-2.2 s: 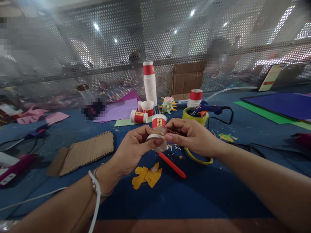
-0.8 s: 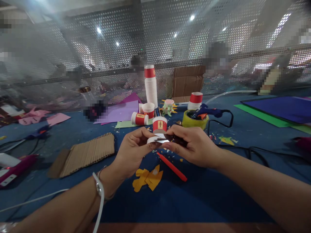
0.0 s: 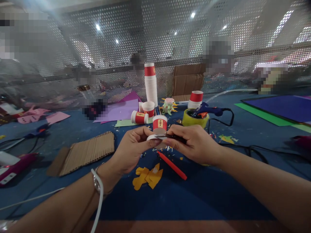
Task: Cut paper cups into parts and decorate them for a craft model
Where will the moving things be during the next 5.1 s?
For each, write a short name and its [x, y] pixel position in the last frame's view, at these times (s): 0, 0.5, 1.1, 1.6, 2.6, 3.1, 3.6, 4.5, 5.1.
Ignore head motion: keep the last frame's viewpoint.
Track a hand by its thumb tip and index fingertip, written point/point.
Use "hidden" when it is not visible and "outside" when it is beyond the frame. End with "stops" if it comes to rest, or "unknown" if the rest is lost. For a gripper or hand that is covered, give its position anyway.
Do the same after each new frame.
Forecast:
white paper cup base: [156, 139] [155, 140] [156, 143] [156, 144] [151, 141] [151, 140] [150, 140] [156, 150] [155, 149]
small craft knife: [173, 137] [172, 136] [172, 137] [167, 133] stops
left hand: [163, 140]/[156, 141] [163, 140]/[155, 140] [164, 141]/[156, 142] [164, 136]/[154, 139] [158, 134]/[153, 135] [161, 136]/[154, 137] [159, 135]/[154, 137] [165, 140]/[162, 145] [163, 140]/[160, 144]
right hand: [163, 141]/[172, 144] [163, 140]/[172, 145] [162, 141]/[172, 146] [163, 129]/[172, 137] [161, 135]/[169, 142] [162, 136]/[170, 143] [163, 135]/[173, 143] [159, 141]/[167, 143] [161, 139]/[163, 141]

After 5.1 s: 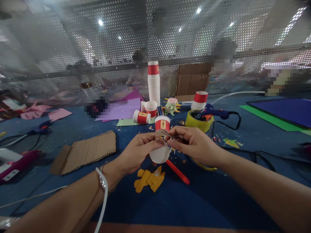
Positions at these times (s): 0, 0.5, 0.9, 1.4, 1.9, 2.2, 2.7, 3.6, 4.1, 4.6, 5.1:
white paper cup base: [159, 153] [155, 150] [152, 145] [151, 146] stops
small craft knife: [173, 137] [170, 139] [171, 141] [174, 138] [176, 136] [177, 134] [186, 124] [184, 129] [184, 125] [183, 126] [166, 130]
red and white paper cup: [142, 118] [142, 118] [142, 118] [142, 118] [142, 117] [144, 115] [162, 131] [164, 141] [159, 125] [164, 127] [156, 116]
left hand: [167, 143]/[164, 147] [169, 144]/[166, 148] [168, 144]/[164, 148] [156, 145]/[155, 148] [141, 122]/[133, 113] [140, 118]/[138, 120] [152, 122]/[150, 133] [171, 154]/[167, 127] [163, 137]/[150, 122] [155, 126]/[158, 127] [152, 122]/[145, 124]
right hand: [165, 142]/[167, 144] [167, 145]/[170, 148] [167, 146]/[168, 148] [171, 140]/[176, 144] [174, 140]/[179, 141] [172, 136]/[176, 139] [175, 124]/[179, 126] [175, 130]/[175, 133] [174, 125]/[176, 122] [176, 125]/[177, 129] [167, 134]/[167, 135]

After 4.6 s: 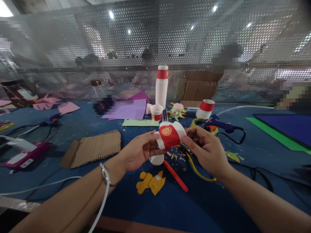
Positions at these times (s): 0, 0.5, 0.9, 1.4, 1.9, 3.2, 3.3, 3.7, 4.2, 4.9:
small craft knife: [189, 137] [171, 139] [170, 139] [170, 140] [170, 139] [173, 141] [173, 141] hidden hidden hidden
red and white paper cup: [170, 136] [163, 125] [163, 124] [163, 123] [164, 124] [168, 127] stops
left hand: [161, 135]/[164, 135] [160, 132]/[152, 131] [160, 132]/[153, 130] [161, 132]/[152, 129] [162, 132]/[153, 128] [166, 137]/[158, 135] [167, 137]/[159, 136] [170, 141]/[161, 137] [170, 142]/[161, 137] [170, 141]/[161, 135]
right hand: [181, 136]/[182, 139] [172, 143]/[172, 143] [171, 144]/[171, 147] [171, 143]/[172, 148] [172, 143]/[173, 149] [173, 140]/[177, 150] [173, 140]/[178, 150] [171, 140]/[175, 150] [172, 140]/[175, 150] [171, 140]/[180, 154]

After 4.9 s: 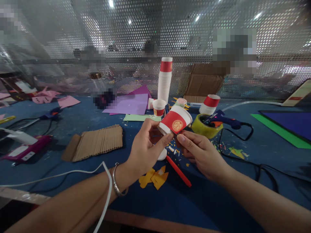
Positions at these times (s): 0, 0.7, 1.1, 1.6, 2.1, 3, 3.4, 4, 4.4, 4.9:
left hand: [174, 135]/[164, 129] [177, 141]/[167, 131] [172, 134]/[165, 126] [175, 138]/[167, 126] [172, 143]/[170, 124] [173, 140]/[168, 127] [174, 144]/[169, 128] [173, 139]/[166, 131] [174, 144]/[169, 133] [171, 137]/[164, 127]
right hand: [176, 134]/[184, 149] [178, 135]/[186, 151] [178, 137]/[179, 149] [178, 136]/[184, 150] [177, 138]/[184, 152] [178, 140]/[179, 153] [178, 141]/[185, 156] [177, 142]/[182, 155] [177, 143]/[185, 157] [177, 140]/[185, 155]

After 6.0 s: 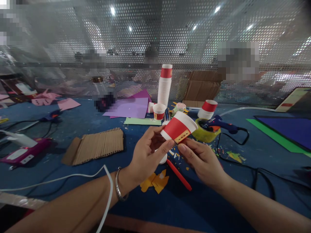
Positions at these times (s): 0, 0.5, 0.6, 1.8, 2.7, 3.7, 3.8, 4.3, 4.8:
right hand: [178, 145]/[184, 158] [178, 144]/[187, 158] [178, 143]/[187, 158] [179, 144]/[175, 152] [179, 143]/[178, 153] [178, 145]/[181, 157] [178, 144]/[180, 156] stops

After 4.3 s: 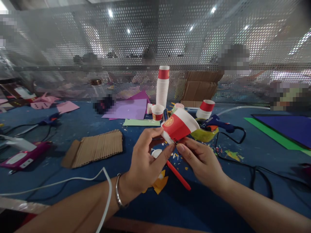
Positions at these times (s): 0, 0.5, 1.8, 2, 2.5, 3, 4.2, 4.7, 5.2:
left hand: [172, 149]/[167, 133] [170, 140]/[165, 133] [170, 143]/[166, 135] [170, 143]/[167, 135] [170, 142]/[166, 135] stops
right hand: [176, 145]/[176, 156] [176, 144]/[177, 155] [176, 145]/[184, 159] [175, 144]/[181, 156] [175, 144]/[180, 156] [175, 145]/[175, 153] stops

